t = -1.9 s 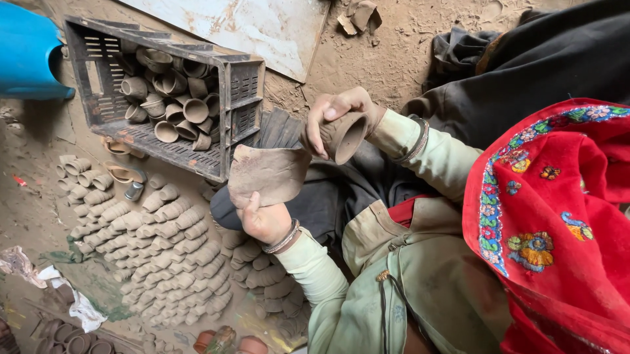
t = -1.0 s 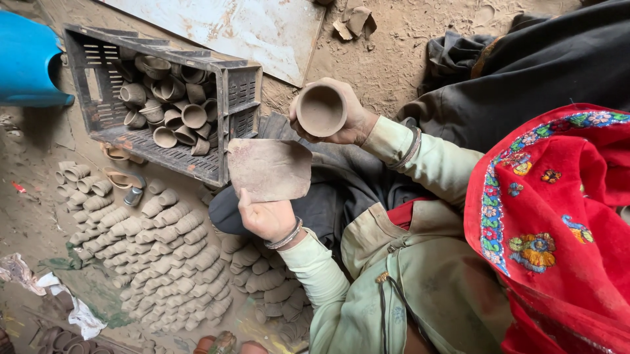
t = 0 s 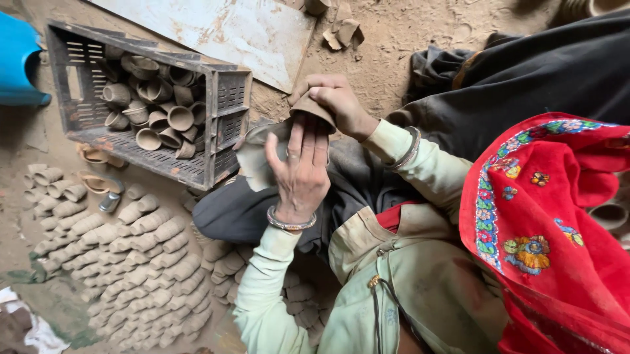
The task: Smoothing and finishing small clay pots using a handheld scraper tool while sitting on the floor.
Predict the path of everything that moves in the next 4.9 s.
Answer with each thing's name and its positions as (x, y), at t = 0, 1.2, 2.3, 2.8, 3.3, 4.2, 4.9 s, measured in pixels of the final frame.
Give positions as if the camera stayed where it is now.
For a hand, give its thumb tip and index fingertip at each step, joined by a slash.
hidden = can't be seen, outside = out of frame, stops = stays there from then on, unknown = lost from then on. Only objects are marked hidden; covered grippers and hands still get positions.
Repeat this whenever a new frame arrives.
small clay pot: (313, 111) (316, 110) (327, 96) (334, 109) (320, 106) (311, 109) (324, 99)
sandpaper sheet: (264, 154) (309, 127) (318, 151) (269, 161) (276, 142) (312, 135) (323, 139)
left hand: (315, 147)/(318, 121) (328, 126)/(327, 115) (303, 143)/(310, 128) (263, 166)/(243, 142) (328, 150)/(326, 130) (342, 144)/(330, 125) (336, 134)/(338, 120)
right hand: (316, 91)/(295, 102) (320, 78)/(315, 82) (324, 76)/(313, 88) (325, 77)/(311, 110) (320, 80)/(301, 105) (311, 102)/(304, 97) (326, 85)/(313, 81)

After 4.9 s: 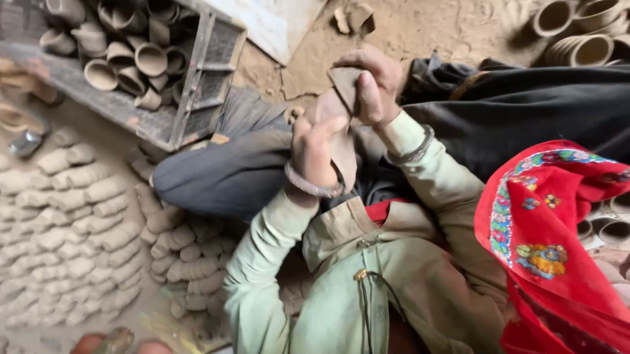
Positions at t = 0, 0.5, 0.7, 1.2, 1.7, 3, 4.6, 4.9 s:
small clay pot: (348, 87) (338, 94) (341, 102) (354, 90) (342, 87) (357, 95) hidden hidden
sandpaper sheet: (333, 128) (336, 122) (291, 103) (341, 130) (335, 112) (282, 139) (301, 130) (333, 95)
left hand: (348, 125)/(352, 113) (353, 120)/(342, 102) (339, 126)/(346, 110) (347, 125)/(335, 111) (357, 127)/(350, 106) (256, 138)/(259, 105) (363, 162)/(373, 146) (343, 123)/(347, 94)
right hand: (358, 72)/(340, 66) (344, 78)/(331, 78) (348, 71)/(334, 84) (359, 69)/(343, 70) (345, 77)/(336, 72) (356, 65)/(330, 94) (326, 133)/(318, 121) (324, 94)/(327, 82)

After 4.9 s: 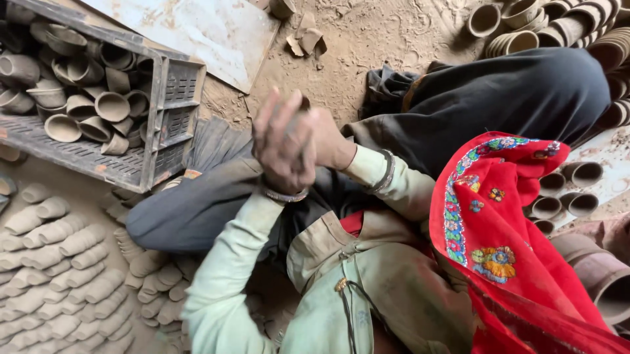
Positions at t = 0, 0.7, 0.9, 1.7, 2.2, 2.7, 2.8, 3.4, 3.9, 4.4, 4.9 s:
small clay pot: hidden hidden hidden hidden hidden (292, 148) (292, 147) (294, 141) (300, 139) (306, 137) (313, 134)
sandpaper sheet: (293, 118) (279, 137) (280, 143) (282, 157) (284, 166) (285, 108) (265, 112) (276, 101) (281, 109) (276, 124) (282, 142)
left hand: (305, 144)/(307, 115) (332, 160)/(325, 127) (286, 136)/(286, 102) (288, 149)/(289, 115) (266, 130)/(256, 100) (277, 99)/(288, 77) (282, 108)/(274, 72) (273, 103)/(283, 77) (276, 111)/(282, 85) (307, 143)/(303, 101) (268, 131)/(268, 105)
right hand: (287, 116)/(288, 104) (302, 126)/(293, 127) (293, 133)/(295, 130) (289, 145)/(288, 137) (293, 151)/(281, 146) (289, 142)/(290, 129) (294, 136)/(289, 118) (294, 139)/(287, 126) (287, 143)/(285, 134) (286, 137)/(275, 121) (321, 104)/(294, 125)

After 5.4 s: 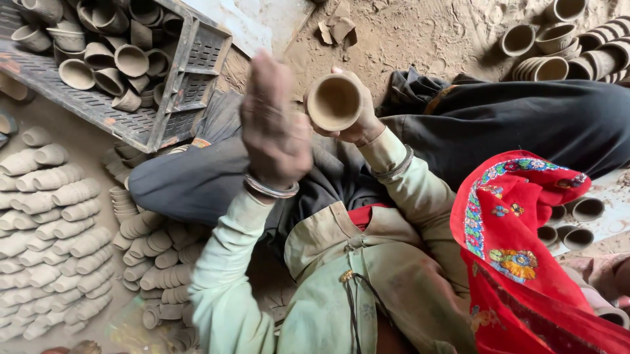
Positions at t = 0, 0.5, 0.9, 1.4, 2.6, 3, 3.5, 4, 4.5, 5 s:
small clay pot: (335, 102) hidden hidden hidden hidden (324, 139) (352, 102) (318, 95) (346, 64) (319, 101)
sandpaper sheet: (293, 118) (280, 115) hidden hidden (286, 129) (323, 167) (279, 103) (281, 108) (276, 101) (298, 107)
left hand: (294, 112)/(276, 70) (341, 148)/(349, 122) (302, 110)/(295, 78) (301, 106)/(310, 84) (332, 115)/(331, 79) (320, 95)/(340, 92) (275, 108)/(266, 81) (240, 99)/(248, 84) (253, 103)/(252, 78) (265, 113)/(265, 89)
right hand: (341, 72)/(317, 100) (308, 124)/(306, 117) (311, 122)/(304, 116) (307, 118)/(304, 117) (313, 115)/(310, 114) (331, 121)/(314, 125) (362, 78)/(324, 103) (318, 91)/(319, 66) (326, 85)/(318, 67) (330, 98)/(323, 77)

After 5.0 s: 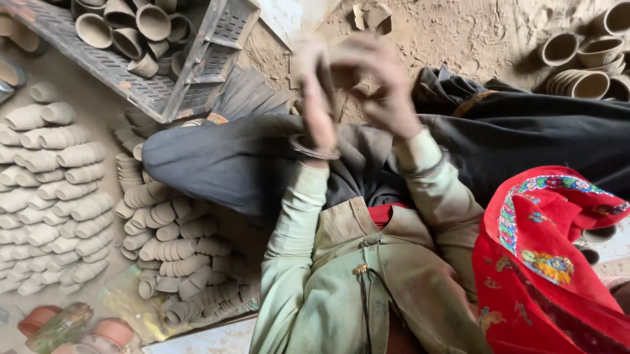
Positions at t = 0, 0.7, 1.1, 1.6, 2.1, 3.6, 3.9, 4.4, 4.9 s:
small clay pot: (348, 73) (388, 75) (380, 77) (358, 79) (355, 84) (369, 82) (364, 80) (367, 82) (366, 85)
sandpaper sheet: (323, 79) (306, 85) (311, 62) (317, 86) (308, 78) (323, 73) (321, 75) (318, 78) (320, 85)
left hand: (287, 81)/(290, 55) (279, 85)/(290, 59) (298, 85)/(290, 45) (364, 114)/(381, 88) (364, 111)/(381, 88) (388, 109)/(401, 86) (378, 106)/(393, 87) (375, 102)/(386, 91) (373, 109)/(386, 94)
right hand: (360, 72)/(358, 46) (410, 38)/(366, 53) (398, 52)/(365, 58) (374, 57)/(350, 60) (369, 62)/(344, 67) (378, 58)/(347, 66) (379, 58)/(354, 61) (388, 57)/(359, 63) (383, 63)/(370, 62)

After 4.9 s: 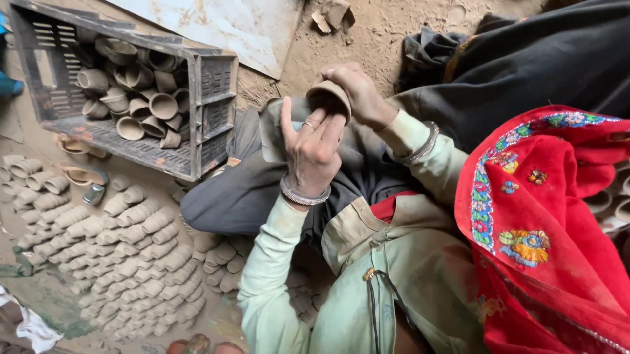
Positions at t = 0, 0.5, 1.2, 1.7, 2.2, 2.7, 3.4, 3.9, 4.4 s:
small clay pot: (330, 99) (329, 98) (340, 85) (340, 86) (339, 85) (341, 108) (339, 100) (327, 102) (325, 95)
sandpaper sheet: (278, 128) (281, 129) (285, 118) (287, 120) (287, 119) (291, 125) (267, 133) (266, 127) (289, 122)
left hand: (335, 125)/(340, 108) (333, 124)/(340, 105) (344, 113)/(347, 98) (347, 111)/(348, 98) (347, 109)/(346, 96) (307, 144)/(326, 122) (280, 166)/(280, 127) (276, 149)/(278, 117) (335, 129)/(337, 108)
right hand: (335, 74)/(324, 78) (339, 71)/(325, 77) (344, 65)/(326, 77) (343, 67)/(331, 75) (346, 64)/(332, 72) (340, 74)/(317, 99) (338, 72)/(312, 109) (335, 75)/(309, 95) (334, 69)/(317, 84)

